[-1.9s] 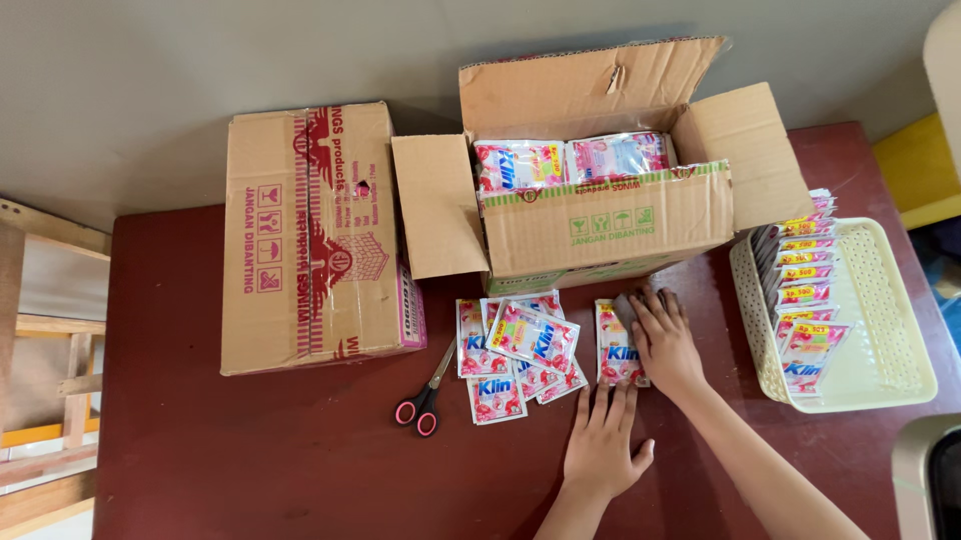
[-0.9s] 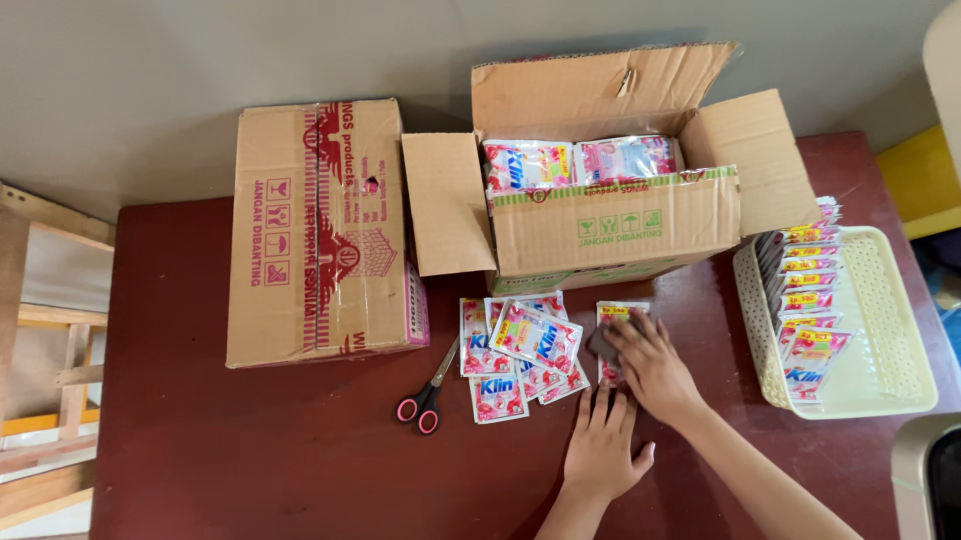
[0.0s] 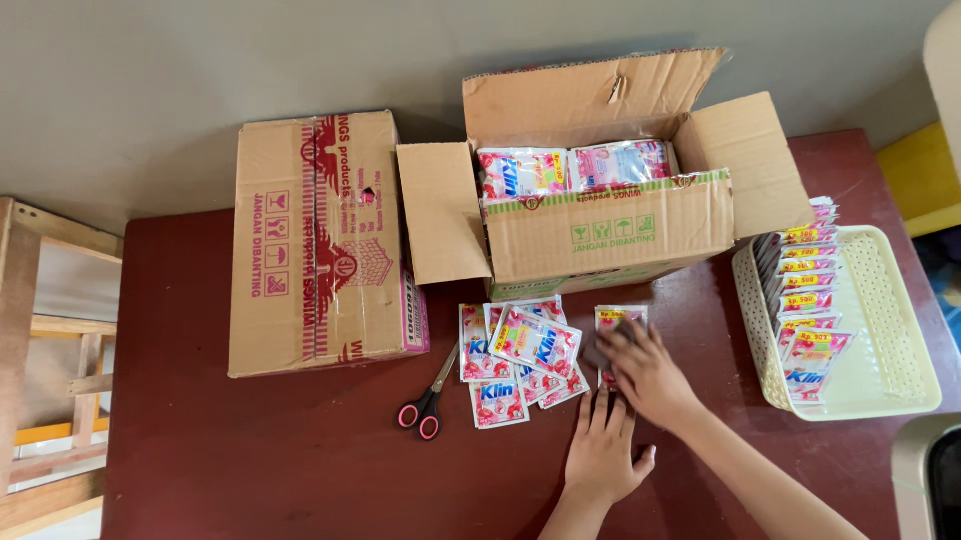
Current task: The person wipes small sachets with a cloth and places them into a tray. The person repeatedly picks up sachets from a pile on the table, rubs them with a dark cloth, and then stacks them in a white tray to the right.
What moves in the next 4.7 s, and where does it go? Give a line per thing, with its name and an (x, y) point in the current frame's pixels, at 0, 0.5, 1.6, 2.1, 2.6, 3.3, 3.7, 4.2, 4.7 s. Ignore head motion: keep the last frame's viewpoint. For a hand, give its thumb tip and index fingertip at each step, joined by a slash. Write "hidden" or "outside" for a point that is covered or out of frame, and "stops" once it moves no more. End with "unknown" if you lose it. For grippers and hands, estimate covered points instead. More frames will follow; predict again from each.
dark cloth: (613, 345) (614, 324) (618, 316) (620, 320) (619, 332) (617, 316) (617, 353) (618, 367) (619, 363)
right hand: (617, 369)/(600, 341) (614, 348)/(600, 320) (622, 337)/(606, 312) (627, 344)/(606, 319) (626, 355)/(604, 330) (623, 340)/(602, 313) (626, 377)/(603, 352) (630, 389)/(602, 366) (627, 387)/(602, 362)

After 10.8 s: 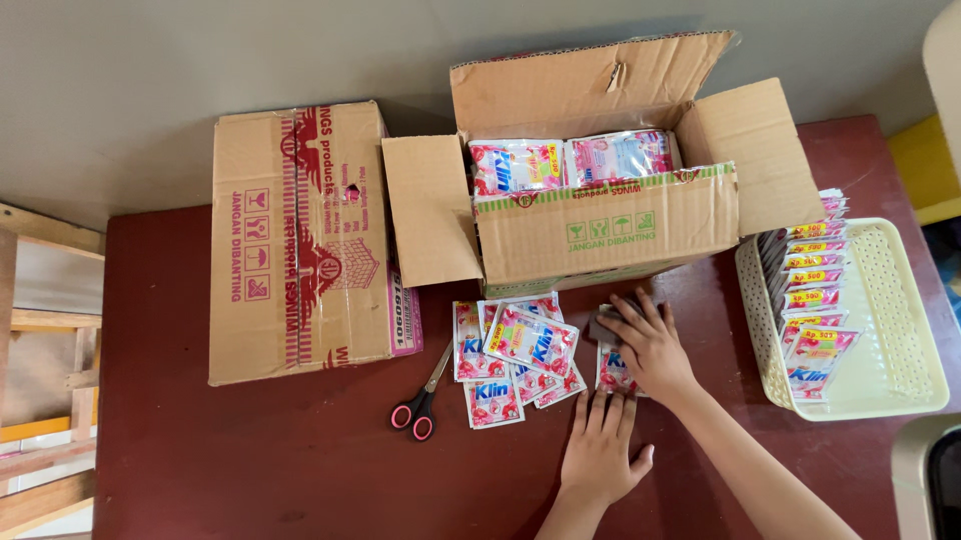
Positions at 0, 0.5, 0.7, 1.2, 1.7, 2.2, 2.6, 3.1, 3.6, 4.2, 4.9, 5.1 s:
dark cloth: (617, 320) (617, 337) (616, 325) (618, 318) (616, 319) (615, 338) (614, 365) (614, 349) (615, 326) (615, 333) (629, 339) (629, 360)
right hand: (624, 345)/(602, 319) (626, 358)/(601, 333) (625, 352)/(602, 326) (624, 342)/(604, 317) (623, 343)/(601, 318) (626, 360)/(601, 335) (623, 387)/(596, 362) (624, 374)/(596, 349) (624, 350)/(600, 325) (626, 357)/(600, 332) (637, 367)/(618, 332) (637, 382)/(615, 351)

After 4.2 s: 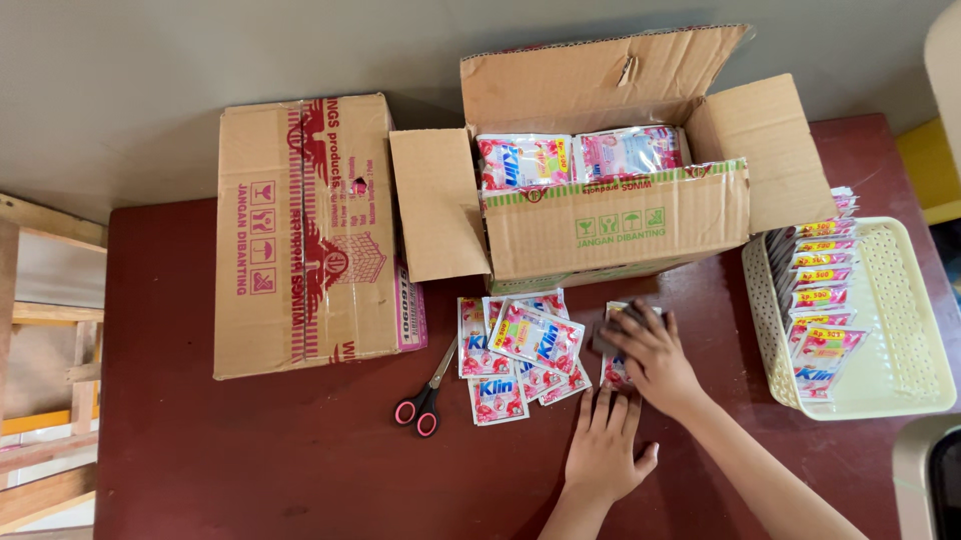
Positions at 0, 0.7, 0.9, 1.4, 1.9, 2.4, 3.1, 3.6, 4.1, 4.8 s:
dark cloth: (620, 332) (635, 338) (635, 359) (682, 310) (688, 318) stops
pink Klin sachet: (629, 347) (625, 347) (626, 346) (624, 348) (615, 352) (653, 375) (798, 357) (805, 363) (818, 361) (819, 361)
left hand: (654, 447)/(629, 392) (654, 446)/(629, 391) (652, 447)/(626, 391) (649, 446)/(625, 389) (650, 448)/(634, 399) (640, 441)/(620, 403) (639, 433)/(624, 407) (826, 444)/(808, 379) (817, 436)/(791, 371) (622, 375)/(570, 344)
right hand: (632, 356)/(605, 331) (643, 366)/(624, 330) (643, 381)/(620, 350) (668, 328)/(674, 291) (630, 364)/(652, 325) (673, 381)/(666, 375) (833, 363)/(825, 353) (805, 376)/(839, 327) (826, 370)/(888, 314) (704, 372)/(704, 318)

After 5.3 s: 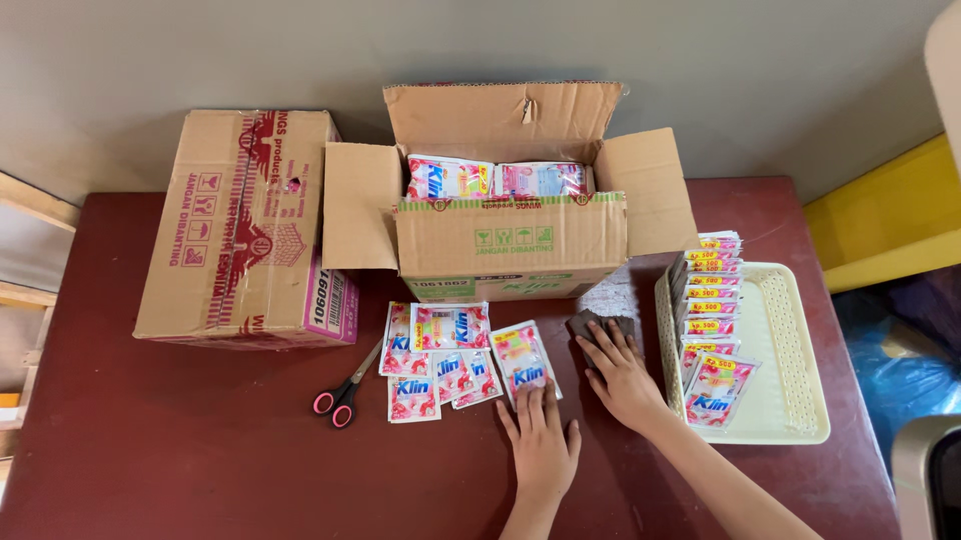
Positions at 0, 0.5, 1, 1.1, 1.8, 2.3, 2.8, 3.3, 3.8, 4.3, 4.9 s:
dark cloth: (601, 336) (559, 377) (546, 342) (547, 368) (545, 389) (538, 368) (535, 348) (541, 344) (539, 367) (547, 383) (543, 382)
pink Klin sachet: (524, 361) (543, 369) stops
left hand: (575, 422)/(545, 383) (593, 464)/(557, 413) (593, 458)/(556, 410) (592, 459)/(555, 415) (593, 466)/(554, 425) (591, 461)/(554, 420) (592, 460)/(554, 415) (594, 459)/(558, 413) (594, 461)/(556, 422) (595, 459)/(558, 421) (596, 462)/(560, 428)
right hand: (591, 373)/(582, 337) (583, 410)/(558, 386) (562, 381)/(532, 356) (566, 406)/(535, 385) (557, 425)/(533, 402) (554, 407)/(527, 387) (549, 384)/(522, 363) (559, 385)/(529, 364) (561, 396)/(531, 384) (576, 410)/(541, 408) (568, 410)/(536, 403)

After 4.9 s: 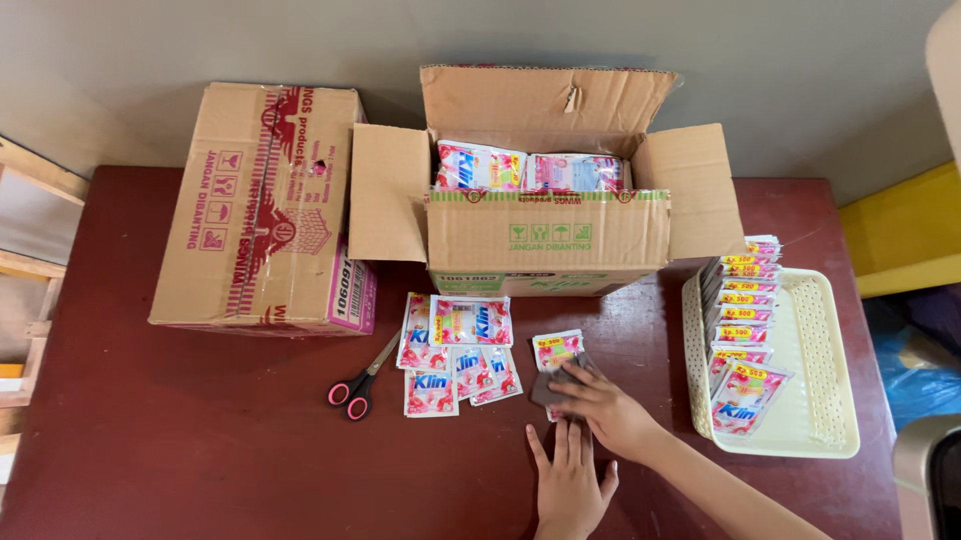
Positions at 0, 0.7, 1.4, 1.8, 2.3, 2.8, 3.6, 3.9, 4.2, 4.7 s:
dark cloth: (563, 384) (622, 336) (641, 339) stops
pink Klin sachet: (563, 374) (569, 377) (592, 396) (705, 404) (741, 402) (733, 386) (743, 365) (739, 361) stops
row of stacked pink sachets: (745, 309) (745, 309) (745, 309) (745, 309) (745, 309) (745, 309) (747, 294) stops
left hand: (613, 467)/(576, 430) (563, 373)/(553, 344) (585, 353)/(581, 352) (718, 376)/(714, 375) (754, 379)/(748, 374) (733, 404)/(739, 335) (714, 362)/(747, 314) (708, 358)/(740, 314) (732, 361)/(710, 295) (744, 291)/(691, 252)
right hand: (587, 413)/(555, 405) (638, 375)/(622, 337) (643, 405)/(641, 370) (724, 409)/(709, 394) (750, 407)/(743, 394) (723, 409)/(740, 367) (717, 383)/(763, 333) (709, 365)/(738, 334) (710, 362)/(736, 333) (706, 376)/(756, 321)

